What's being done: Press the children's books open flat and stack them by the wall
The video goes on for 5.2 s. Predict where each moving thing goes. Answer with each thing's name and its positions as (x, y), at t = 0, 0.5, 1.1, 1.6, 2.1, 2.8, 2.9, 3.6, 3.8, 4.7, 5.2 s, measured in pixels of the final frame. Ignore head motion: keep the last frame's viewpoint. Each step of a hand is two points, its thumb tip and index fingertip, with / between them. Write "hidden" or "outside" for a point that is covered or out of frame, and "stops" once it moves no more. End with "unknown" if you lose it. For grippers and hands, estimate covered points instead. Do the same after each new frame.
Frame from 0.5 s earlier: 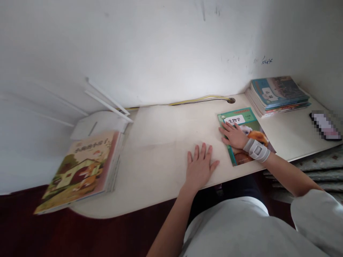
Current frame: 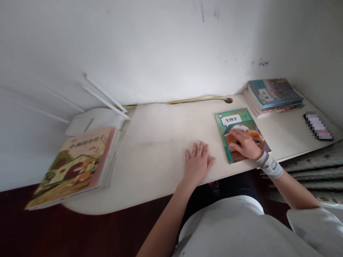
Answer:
green biology textbook with monkeys on the cover: (241, 134) (241, 134) (239, 133) (239, 131) (242, 131) (235, 136) (235, 136) (228, 139) stops
left hand: (213, 158)/(208, 146) (233, 161)/(222, 144) (233, 162)/(222, 144) (233, 159)/(228, 147) (250, 130)/(251, 136) (207, 150)/(201, 141) (204, 154)/(193, 141) (191, 154)/(189, 141) (190, 153)/(187, 140) (197, 156)/(201, 147) (202, 156)/(200, 147)
right hand: (232, 143)/(230, 132) (256, 140)/(258, 132) (257, 136)/(258, 132) (252, 142)/(249, 129) (249, 145)/(248, 128) (215, 147)/(214, 131) (216, 146)/(215, 131) (201, 153)/(200, 142) (202, 152)/(204, 138) (205, 151)/(200, 150) (206, 122)/(206, 110)

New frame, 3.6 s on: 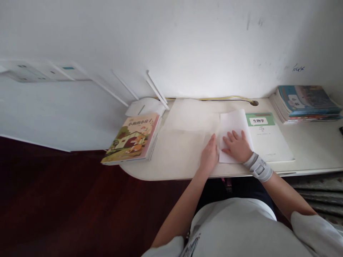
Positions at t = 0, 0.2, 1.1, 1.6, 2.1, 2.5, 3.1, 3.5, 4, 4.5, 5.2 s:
green biology textbook with monkeys on the cover: (253, 137) (255, 137) (255, 136) (253, 138) (252, 140) (251, 138) (251, 138) (249, 139) (245, 139) stops
left hand: (215, 146)/(215, 134) (215, 145)/(213, 133) (220, 149)/(224, 142) (225, 149)/(224, 141) (222, 151)/(225, 147) (217, 152)/(221, 150) (243, 165)/(239, 155) (236, 161)/(237, 163) (236, 163)/(236, 166) (231, 164)/(232, 164) (200, 137)/(192, 128)
right hand: (224, 147)/(224, 137) (225, 146)/(228, 134) (229, 146)/(224, 144) (231, 120)/(232, 109) (230, 117)/(229, 111) (229, 114)/(225, 113) (229, 112)/(226, 111) (230, 109)/(231, 110) (230, 113)/(230, 115) (225, 118)/(227, 115) (236, 106)/(235, 103)

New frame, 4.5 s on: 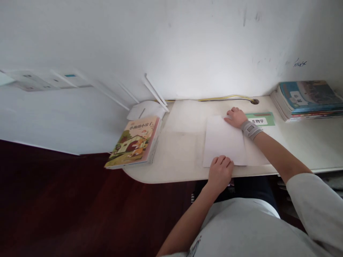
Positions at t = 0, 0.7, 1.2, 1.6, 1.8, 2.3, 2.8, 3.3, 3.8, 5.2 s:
green biology textbook with monkeys on the cover: (244, 141) (244, 141) (255, 135) (259, 135) (261, 135) (261, 136) (262, 136) (261, 139) (251, 159) (242, 143)
clear plastic book cover: (226, 141) (228, 142) (243, 130) (255, 134) (260, 135) (262, 136) (262, 137) (262, 140) (251, 157) (242, 141)
left hand: (232, 165)/(233, 165) (200, 138)/(192, 130) unknown
right hand: (225, 118)/(228, 115) (236, 106)/(235, 102) (256, 119)/(243, 118) unknown

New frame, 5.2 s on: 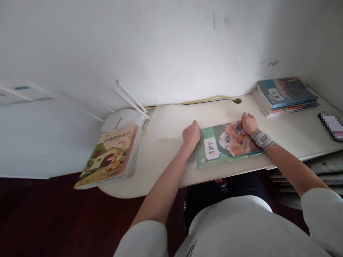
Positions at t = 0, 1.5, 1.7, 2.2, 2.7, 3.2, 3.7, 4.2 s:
green biology textbook with monkeys on the cover: (228, 143) (232, 146) (227, 146) (229, 148) (230, 148) (228, 138) (225, 132) (227, 143)
clear plastic book cover: (228, 141) (232, 145) (227, 145) (228, 146) (230, 145) (227, 137) (227, 125) (231, 155)
left hand: (197, 127)/(197, 127) (212, 139)/(208, 127) (223, 138)/(219, 129) (208, 136)/(201, 129) (202, 136)/(198, 132) (203, 122)/(199, 124) (195, 134)/(194, 135) (210, 176)/(210, 174)
right hand: (243, 119)/(242, 119) (235, 132)/(234, 124) (222, 133)/(220, 129) (236, 132)/(236, 123) (245, 125)/(247, 122) (244, 116)/(247, 111) (261, 116)/(258, 109) (260, 164)/(257, 164)

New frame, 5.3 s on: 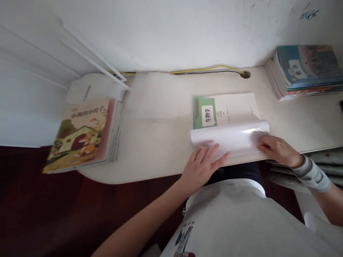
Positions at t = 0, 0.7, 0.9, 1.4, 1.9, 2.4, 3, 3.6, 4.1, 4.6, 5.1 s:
left hand: (210, 159)/(226, 154) (223, 163)/(233, 157) (225, 166)/(225, 165) (225, 170)/(225, 169) (222, 169)/(223, 168) (233, 161)/(230, 164) (230, 156)/(229, 154) (210, 160)/(209, 161) (188, 164)/(192, 163) (215, 164)/(217, 165) (226, 158)/(226, 157)
right hand: (259, 146)/(266, 151) (257, 149)/(250, 146) (243, 162)/(237, 159) (246, 162)/(247, 163) (272, 155)/(268, 155) (250, 153)/(257, 155) (239, 155)/(252, 160) (240, 156)/(252, 160) (240, 156)/(251, 159) (240, 156)/(253, 160) (241, 154)/(241, 153)

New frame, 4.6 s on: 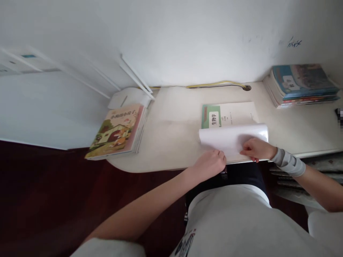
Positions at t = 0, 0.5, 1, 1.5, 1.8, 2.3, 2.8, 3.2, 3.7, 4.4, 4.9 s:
green biology textbook with monkeys on the cover: (233, 131) (232, 128) (231, 120) (230, 120) (230, 119) (231, 122) (233, 122) (233, 119) (232, 127) (234, 123) (292, 87)
clear plastic book cover: (234, 143) (234, 140) (232, 131) (230, 120) (230, 119) (231, 122) (233, 122) (233, 119) (232, 127) (234, 123) (292, 87)
left hand: (218, 160)/(220, 162) (227, 154)/(228, 154) (228, 132)/(230, 133) (198, 111)/(200, 114) (207, 98)/(206, 102) (204, 102)/(205, 104) (206, 97)/(206, 104) (209, 117)/(209, 118) (198, 131)/(197, 130) (218, 121)/(217, 113) (272, 82)/(270, 76)
right hand: (241, 153)/(252, 158) (242, 152)/(242, 152) (242, 131)/(244, 134) (242, 107)/(246, 111) (250, 94)/(255, 101) (249, 100)/(250, 101) (255, 99)/(253, 97) (255, 100)/(253, 99) (255, 112)/(253, 112) (260, 109)/(256, 105) (319, 73)/(316, 71)

